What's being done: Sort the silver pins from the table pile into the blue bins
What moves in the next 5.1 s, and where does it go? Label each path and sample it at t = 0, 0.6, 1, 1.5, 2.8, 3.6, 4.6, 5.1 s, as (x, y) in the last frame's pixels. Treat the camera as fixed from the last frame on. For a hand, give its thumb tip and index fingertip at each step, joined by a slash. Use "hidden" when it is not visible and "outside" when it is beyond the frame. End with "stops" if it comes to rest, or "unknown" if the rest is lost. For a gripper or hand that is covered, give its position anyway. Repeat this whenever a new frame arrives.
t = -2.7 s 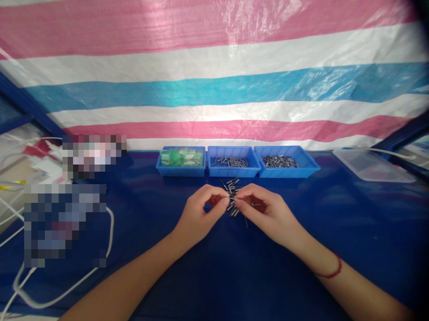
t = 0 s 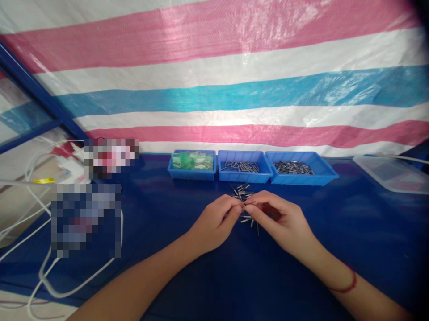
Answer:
left hand: (242, 209)/(246, 214) (245, 211)/(250, 210) (248, 212)/(250, 211) (242, 209)/(243, 208) (230, 209)/(237, 207) (227, 207)/(238, 208) (240, 210)/(243, 204) (245, 213)/(249, 215)
right hand: (248, 209)/(247, 208) (249, 209)/(245, 207) (249, 208)/(247, 210) (251, 211)/(246, 211) (279, 177)/(276, 175) (259, 190)/(257, 190) (248, 209)/(241, 211) (247, 207)/(246, 209)

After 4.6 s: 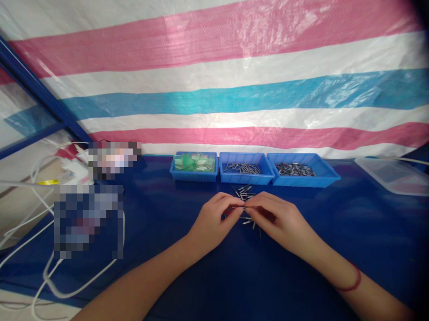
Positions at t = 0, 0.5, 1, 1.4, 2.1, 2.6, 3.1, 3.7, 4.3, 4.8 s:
silver pin: (244, 207) (246, 208) (246, 210) (242, 211) (297, 168) hidden hidden hidden hidden hidden
silver pin: hidden hidden hidden hidden hidden (246, 218) (244, 205) stops
left hand: (242, 211)/(245, 205) (247, 214)/(251, 216) (249, 215)/(250, 219) (247, 215)/(247, 214) (246, 227)/(247, 214) (241, 220)/(244, 217) (238, 207)/(245, 204) (244, 210)/(241, 201) (241, 207)/(239, 204) (240, 207)/(242, 203)
right hand: (250, 211)/(243, 212) (249, 209)/(248, 211) (250, 211)/(250, 214) (254, 214)/(251, 215) (303, 168)/(300, 172) (294, 176)/(289, 177) (252, 210)/(246, 203) (249, 212)/(245, 215) (244, 210)/(242, 220) (245, 212)/(244, 211)

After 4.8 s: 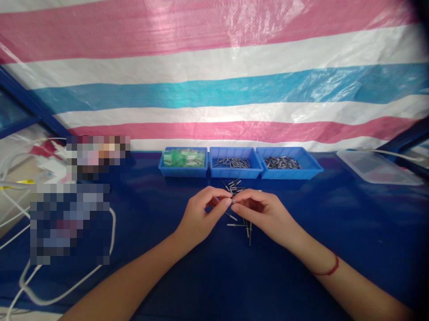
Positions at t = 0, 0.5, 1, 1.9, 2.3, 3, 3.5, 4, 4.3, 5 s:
silver pin: (232, 201) (236, 199) (284, 158) hidden hidden hidden hidden hidden hidden hidden
silver pin: (231, 216) (231, 216) (231, 216) (227, 205) (231, 202) (232, 200) (233, 198) (237, 196) (245, 188) hidden
left hand: (228, 202)/(230, 199) (230, 203)/(231, 202) (222, 204)/(225, 199) (223, 205)/(224, 209) (234, 209)/(229, 203) (228, 200)/(228, 202) (227, 200)/(229, 200) (228, 201)/(230, 200) (228, 204)/(229, 199) (210, 214)/(206, 214)
right hand: (232, 207)/(232, 206) (238, 202)/(242, 206) (288, 159)/(286, 168) (234, 212)/(229, 212) (234, 207)/(228, 209) (232, 206)/(226, 207) (235, 203)/(232, 204) (241, 200)/(241, 198) (254, 186)/(255, 186) (287, 166)/(283, 160)

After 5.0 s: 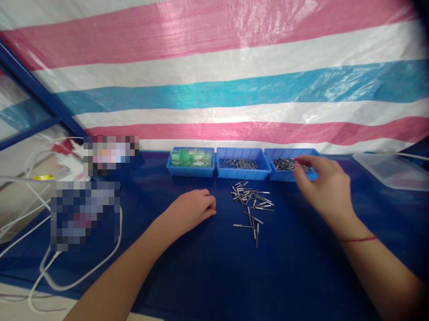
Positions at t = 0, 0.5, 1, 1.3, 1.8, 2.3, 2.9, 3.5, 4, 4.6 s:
silver pin: (243, 226) (243, 226) (243, 226) (243, 226) (243, 226) (243, 226) (243, 226) (245, 213) (242, 202) (242, 204)
left hand: (215, 213)/(212, 213) (213, 215)/(210, 217) (239, 206)/(235, 206) (243, 208)/(239, 206) (245, 210)/(245, 217) (244, 207)/(243, 210) (241, 222)/(242, 208) (237, 213)/(239, 216) (239, 202)/(241, 208) (248, 210)/(248, 216)
right hand: (297, 167)/(293, 161) (264, 187)/(259, 185) (241, 210)/(236, 211) (242, 208)/(239, 211) (244, 203)/(240, 206) (244, 203)/(241, 206) (276, 171)/(273, 178) (259, 185)/(256, 187) (249, 202)/(243, 199) (246, 206)/(243, 208)

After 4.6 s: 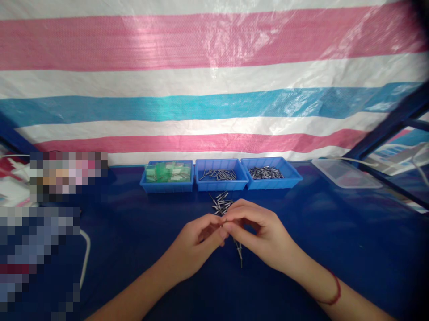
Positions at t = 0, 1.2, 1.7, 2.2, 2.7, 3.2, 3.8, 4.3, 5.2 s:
silver pin: hidden hidden (236, 236) (219, 220) (222, 220) (224, 221) (214, 219) (264, 168) hidden
silver pin: (241, 254) (241, 254) (241, 254) (241, 254) (241, 254) (241, 254) (241, 254) (233, 246) (220, 226)
left hand: (229, 231)/(230, 235) (234, 261)/(246, 258) (229, 252)/(234, 251) (212, 219)/(218, 217) (226, 228)/(229, 226) (227, 228)/(231, 224) (218, 223)/(217, 221) (234, 252)/(234, 245) (217, 230)/(218, 231)
right hand: (227, 227)/(224, 229) (276, 169)/(271, 173) (242, 195)/(240, 202) (222, 228)/(218, 231) (225, 221)/(225, 224) (226, 223)/(224, 224) (225, 224)/(220, 222) (266, 173)/(263, 182) (225, 230)/(222, 232)

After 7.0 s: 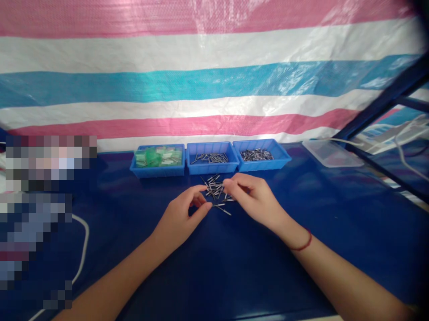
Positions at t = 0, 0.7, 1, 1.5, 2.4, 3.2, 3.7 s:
silver pin: hidden (215, 204) (216, 197) (214, 197) (209, 195) (238, 165) hidden
silver pin: (223, 210) (223, 210) (223, 210) (223, 210) hidden hidden (197, 200)
left hand: (208, 205)/(209, 193) (206, 204)/(206, 206) (204, 201)/(205, 202) (202, 201)/(205, 201) (203, 200)/(205, 197) (206, 206)/(210, 198) (191, 201)/(194, 200)
right hand: (227, 182)/(231, 197) (247, 165)/(242, 167) (218, 203)/(212, 202) (216, 205)/(208, 203) (212, 201)/(208, 204) (243, 166)/(240, 167) (252, 160)/(251, 153)

